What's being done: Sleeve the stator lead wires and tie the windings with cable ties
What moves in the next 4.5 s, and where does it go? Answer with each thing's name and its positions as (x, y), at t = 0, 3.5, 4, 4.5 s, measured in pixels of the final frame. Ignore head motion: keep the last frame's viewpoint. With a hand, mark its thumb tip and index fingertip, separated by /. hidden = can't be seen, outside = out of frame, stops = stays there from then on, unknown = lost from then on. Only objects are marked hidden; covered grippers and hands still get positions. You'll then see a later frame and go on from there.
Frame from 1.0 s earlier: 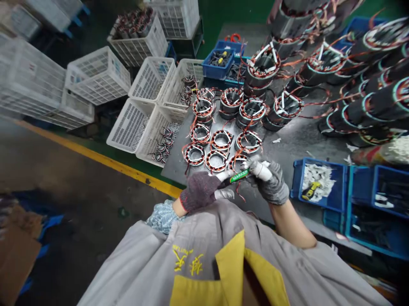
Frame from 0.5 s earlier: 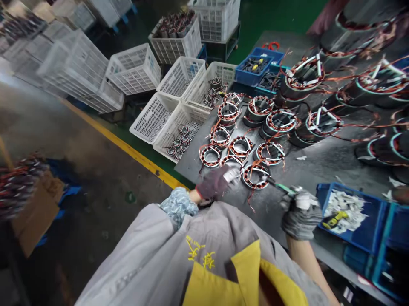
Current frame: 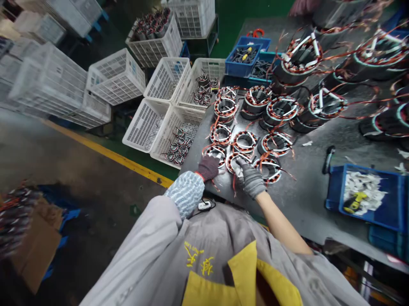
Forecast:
small wound stator: (214, 157) (190, 131) hidden hidden
small wound stator: (238, 164) (197, 132) hidden hidden
left hand: (222, 169)/(218, 158) (190, 136)/(192, 135) unknown
right hand: (238, 168)/(236, 163) (195, 137)/(198, 135) unknown

